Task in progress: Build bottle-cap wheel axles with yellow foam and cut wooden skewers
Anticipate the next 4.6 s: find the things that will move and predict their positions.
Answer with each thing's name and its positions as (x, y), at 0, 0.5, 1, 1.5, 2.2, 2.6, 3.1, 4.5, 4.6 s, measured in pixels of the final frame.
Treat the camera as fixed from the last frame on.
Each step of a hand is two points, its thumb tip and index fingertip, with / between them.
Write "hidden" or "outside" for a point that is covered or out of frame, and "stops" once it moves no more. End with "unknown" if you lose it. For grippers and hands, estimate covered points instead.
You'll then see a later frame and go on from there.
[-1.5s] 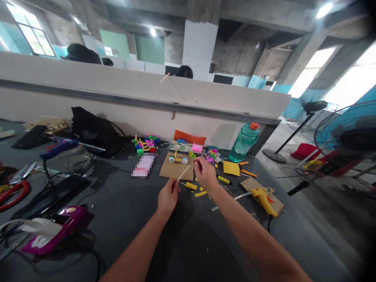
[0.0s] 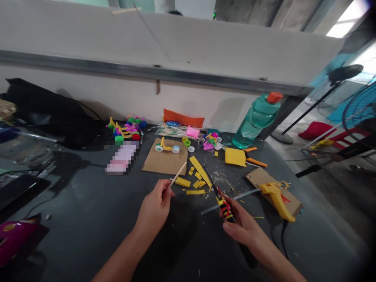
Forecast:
long wooden skewer: (176, 176) (169, 175) (161, 174) (168, 175) (175, 182) (173, 179) (187, 189) (189, 192) (190, 193)
black, yellow and red scissors: (222, 203) (213, 185) (203, 169) stops
short wooden skewer piece: (172, 180) (172, 180) (172, 180) (183, 182) (185, 194) (183, 192) (193, 183) (195, 189) (194, 192)
left hand: (170, 190)/(171, 187) (163, 188)/(163, 190) (158, 187)/(159, 188) (162, 187)/(164, 190) (177, 190)/(174, 201) (175, 188)/(175, 201) (184, 195)/(187, 207) (186, 203)/(184, 213) (188, 204)/(186, 215)
right hand: (222, 221)/(219, 200) (217, 195)/(220, 175) (183, 174)/(184, 175) (187, 185)/(189, 192) (188, 196)/(189, 198) (187, 195)/(184, 192) (197, 180)/(199, 182) stops

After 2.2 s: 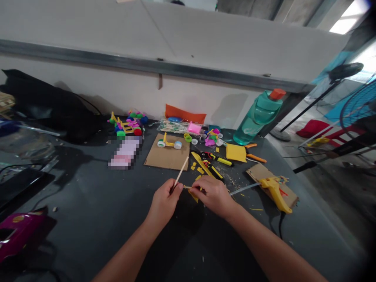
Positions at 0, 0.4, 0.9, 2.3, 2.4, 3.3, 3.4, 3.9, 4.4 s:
long wooden skewer: (179, 175) (177, 173) (191, 182) (193, 185) (194, 186) (183, 208) stops
short wooden skewer piece: (189, 187) (187, 186) (198, 177) (199, 182) (198, 185) (192, 185) (192, 185) (193, 188) (193, 188)
left hand: (181, 184)/(179, 194) (180, 182)/(179, 194) (188, 189)/(191, 199) (191, 195)/(188, 206) (192, 196)/(190, 207) (192, 191)/(194, 200) (193, 191)/(194, 201) (194, 194)/(195, 202) (194, 195)/(196, 202)
right hand: (192, 189)/(193, 191) (192, 188)/(188, 185) (201, 174)/(203, 176) (202, 173)/(203, 173) (201, 173)/(203, 176) (190, 187)/(190, 186) (190, 186)/(190, 185) (191, 186)/(194, 187) (191, 187)/(195, 188)

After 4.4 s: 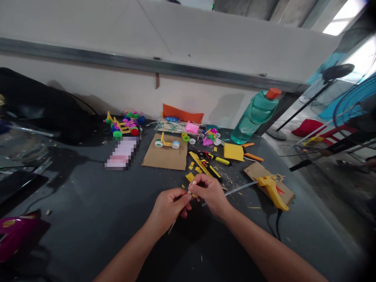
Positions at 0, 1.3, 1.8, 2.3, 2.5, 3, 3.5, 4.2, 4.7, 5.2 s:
long wooden skewer: (181, 208) (184, 202) (180, 204) (170, 205) (168, 205) (169, 205) (166, 198) (170, 194) stops
black, yellow and red scissors: (206, 163) (206, 163) (206, 163) (206, 163) (206, 163) (211, 164) (222, 189) (205, 212) (205, 215) (203, 214)
short wooden skewer piece: (191, 188) (191, 190) (190, 186) (184, 184) (181, 185) (181, 185) (179, 182) (181, 185) (182, 190) (179, 188)
left hand: (192, 195)/(194, 202) (193, 194)/(194, 200) (189, 190)/(191, 197) (183, 185)/(183, 193) (183, 184)/(182, 194) (182, 185)/(183, 188) (179, 181)/(179, 184) (182, 190)/(182, 187) stops
right hand: (189, 187)/(193, 187) (189, 189)/(195, 188) (194, 180)/(192, 182) (184, 187)/(185, 187) (185, 180)/(186, 179) (206, 174)/(216, 156) (221, 204)/(217, 191) (214, 232)/(208, 206) (213, 234)/(209, 217) (210, 234)/(207, 211)

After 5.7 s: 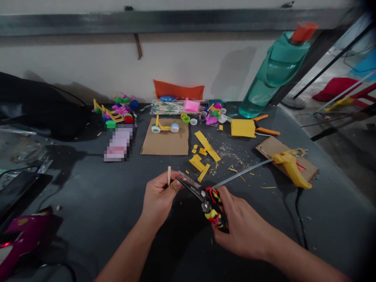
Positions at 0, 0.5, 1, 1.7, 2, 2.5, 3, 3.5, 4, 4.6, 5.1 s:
long wooden skewer: (169, 183) (171, 183) (171, 183) (170, 185) (170, 186) (168, 185) (169, 185) (170, 186) (170, 186) (171, 190) (171, 190)
left hand: (182, 180)/(184, 178) (184, 181)/(187, 182) (183, 181)/(184, 181) (185, 182)/(182, 181) (185, 180)/(181, 184) (181, 177)/(179, 179) (181, 181)/(181, 180) (183, 182)/(183, 186) (185, 179)/(182, 182) (185, 181)/(183, 185) (184, 180)/(181, 185)
right hand: (220, 226)/(214, 206) (221, 227)/(216, 208) (224, 226)/(216, 207) (221, 227)/(216, 208) (219, 224)/(210, 200) (218, 224)/(212, 203) (218, 228)/(214, 208) (222, 231)/(215, 212) (219, 225)/(214, 205) (222, 234)/(213, 211) (219, 230)/(213, 208)

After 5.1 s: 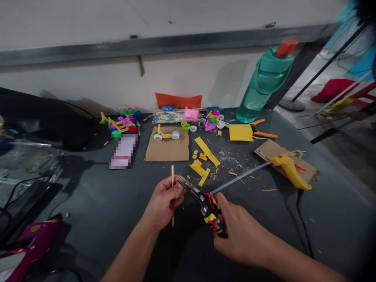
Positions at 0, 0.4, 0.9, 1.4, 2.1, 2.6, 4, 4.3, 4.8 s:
short wooden skewer piece: (180, 183) (180, 182) (181, 183) (180, 184) (181, 183) (181, 186) (181, 185) (180, 191) (181, 189)
left hand: (185, 184)/(182, 189) (187, 185)/(184, 187) (188, 187)/(184, 190) (187, 186)/(183, 191) (186, 186)/(181, 191) (186, 186)/(182, 193) (189, 187)/(182, 196) (187, 191)/(183, 198) (187, 191)/(188, 192)

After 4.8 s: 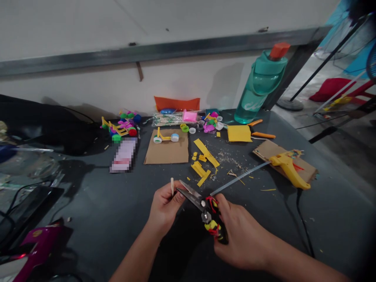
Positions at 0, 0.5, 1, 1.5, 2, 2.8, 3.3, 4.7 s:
black, yellow and red scissors: (209, 215) (210, 210) (209, 205) (208, 205) (208, 205) (209, 215) (211, 208) (211, 203)
left hand: (186, 192)/(188, 194) (186, 185)/(185, 192) (186, 184)/(186, 188) (187, 186)/(187, 188) (186, 185)/(186, 194) (184, 192)/(186, 199) (183, 187)/(186, 199) (181, 186)/(181, 185)
right hand: (221, 238)/(214, 217) (221, 235)/(214, 216) (216, 224)/(213, 202) (215, 221)/(212, 197) (215, 222)/(211, 198) (218, 236)/(211, 211) (219, 232)/(209, 206) (224, 219)/(215, 193)

